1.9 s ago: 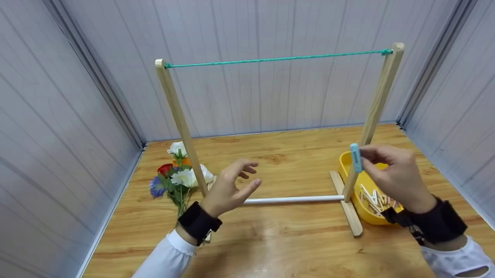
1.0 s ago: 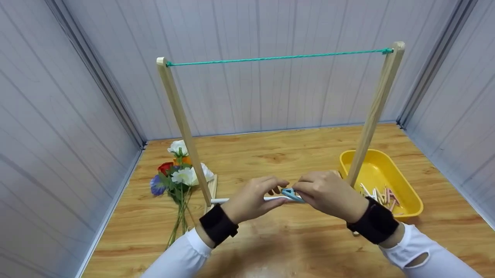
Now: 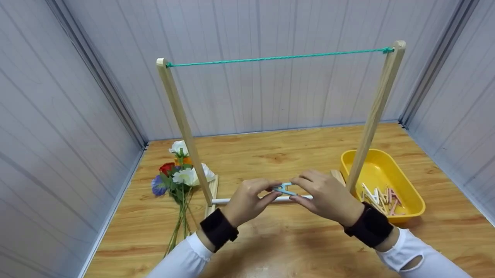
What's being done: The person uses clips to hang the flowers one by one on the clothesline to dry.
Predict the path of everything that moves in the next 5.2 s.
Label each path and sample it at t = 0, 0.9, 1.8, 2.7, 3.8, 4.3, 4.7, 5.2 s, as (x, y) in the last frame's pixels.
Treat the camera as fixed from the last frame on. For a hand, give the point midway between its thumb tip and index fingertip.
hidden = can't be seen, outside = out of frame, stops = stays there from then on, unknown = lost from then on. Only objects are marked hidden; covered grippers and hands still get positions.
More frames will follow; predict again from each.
light blue clip: (285, 189) (290, 191) (293, 195) (295, 198) stops
left hand: (280, 188) (261, 185) (176, 152) (184, 193) (185, 199) (190, 190) (192, 188) (186, 173)
right hand: (289, 190) (292, 193) (300, 197) (300, 201) stops

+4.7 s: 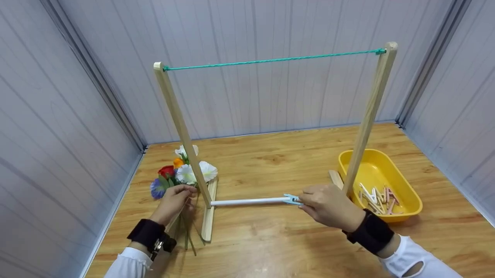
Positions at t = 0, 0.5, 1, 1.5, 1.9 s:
white lily flower: (186, 177) (186, 173) (183, 167) (180, 189) hidden
left hand: (191, 190) (185, 176) (168, 164) (161, 160) unknown

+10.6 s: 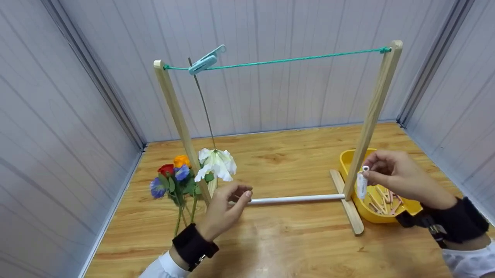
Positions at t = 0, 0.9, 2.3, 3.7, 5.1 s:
white clip: hidden (297, 182) (293, 195) (296, 193) (299, 197)

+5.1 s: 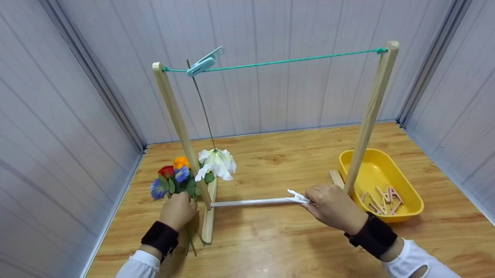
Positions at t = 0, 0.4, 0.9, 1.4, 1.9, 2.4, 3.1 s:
white rose: (207, 176) (207, 176) (206, 175) (199, 165) (198, 164) (199, 169) (188, 187)
left hand: (188, 204) (191, 208) (191, 200) (190, 189) (186, 174) (170, 160) (165, 150)

